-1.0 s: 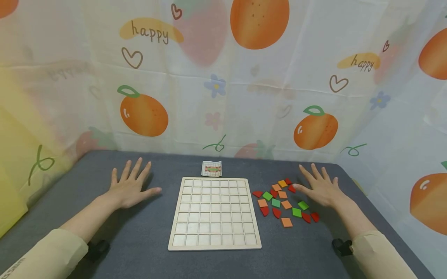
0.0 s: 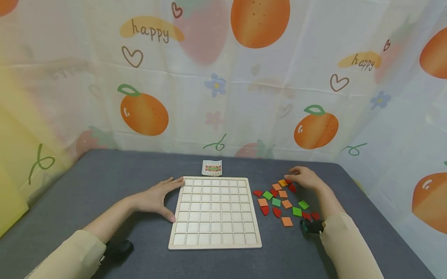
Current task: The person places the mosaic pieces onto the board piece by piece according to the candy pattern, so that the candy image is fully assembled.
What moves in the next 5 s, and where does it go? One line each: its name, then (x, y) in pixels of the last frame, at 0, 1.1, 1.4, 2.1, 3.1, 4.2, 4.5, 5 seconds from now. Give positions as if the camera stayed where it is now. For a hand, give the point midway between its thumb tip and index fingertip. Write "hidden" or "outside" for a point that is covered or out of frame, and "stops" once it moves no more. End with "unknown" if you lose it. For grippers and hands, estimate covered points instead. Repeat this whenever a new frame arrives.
red quarter-circle tile: (288, 181) (288, 182) (289, 182) (273, 170) (244, 194) (244, 198) stops
right hand: (282, 174) (283, 180) (283, 180) (266, 167) (239, 189) (240, 195) stops

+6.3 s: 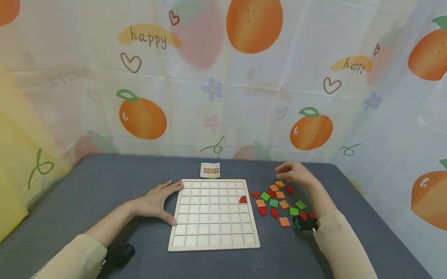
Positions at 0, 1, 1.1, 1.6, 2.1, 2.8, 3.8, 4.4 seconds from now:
yellow-orange square tile: (280, 184) (280, 184) (280, 184) (284, 184) (284, 182) (266, 176) (242, 204) (244, 206)
right hand: (271, 173) (274, 183) (274, 184) (276, 183) (276, 180) (260, 173) (237, 200) (238, 203)

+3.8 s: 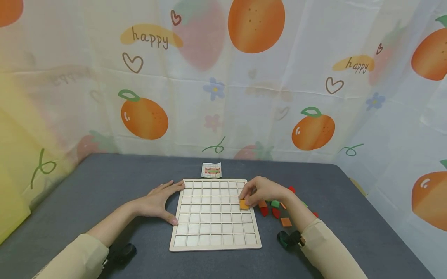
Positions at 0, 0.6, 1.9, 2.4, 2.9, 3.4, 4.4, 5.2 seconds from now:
red quarter-circle tile: (292, 189) (292, 189) (292, 189) (292, 189) (292, 189) (292, 190) (290, 188) (271, 185)
right hand: (238, 200) (239, 203) (243, 196) (252, 190) (275, 180) (284, 186) (282, 186) (265, 185)

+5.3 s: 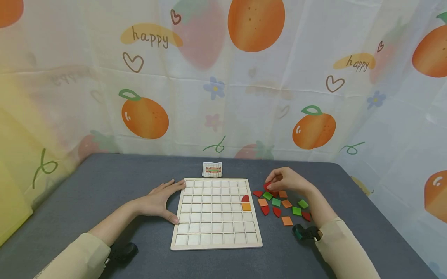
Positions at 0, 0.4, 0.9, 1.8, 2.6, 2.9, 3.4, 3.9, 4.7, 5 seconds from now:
red quarter-circle tile: (267, 186) (254, 193) (249, 195) (248, 204) (247, 208) (247, 208) (247, 209) (247, 212) stops
right hand: (262, 186) (248, 191) (243, 196) (242, 203) (241, 205) (241, 205) (240, 206) (241, 209) stops

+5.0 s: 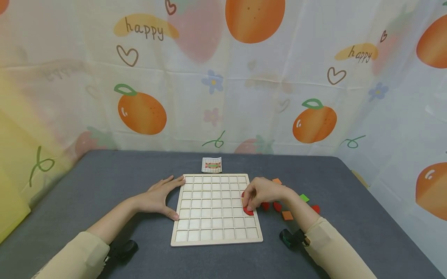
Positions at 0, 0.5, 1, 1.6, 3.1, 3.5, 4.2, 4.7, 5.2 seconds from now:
red quarter-circle tile: hidden hidden hidden hidden (274, 187) (275, 187) (276, 187) (274, 186) (265, 176)
right hand: (242, 207) (241, 209) (241, 205) (249, 186) (267, 186) (269, 187) (270, 189) (268, 186) (260, 178)

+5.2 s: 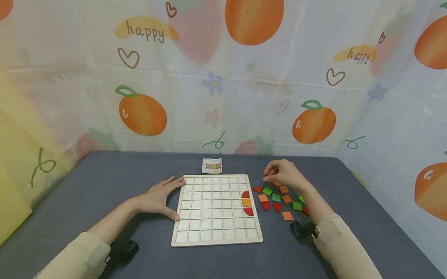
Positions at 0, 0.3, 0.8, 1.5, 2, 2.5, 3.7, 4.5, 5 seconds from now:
red quarter-circle tile: (265, 177) (260, 176) (251, 181) (239, 200) (237, 210) stops
right hand: (260, 178) (253, 176) (244, 181) (232, 196) (233, 206) (233, 209) (234, 209) (240, 193) (254, 182)

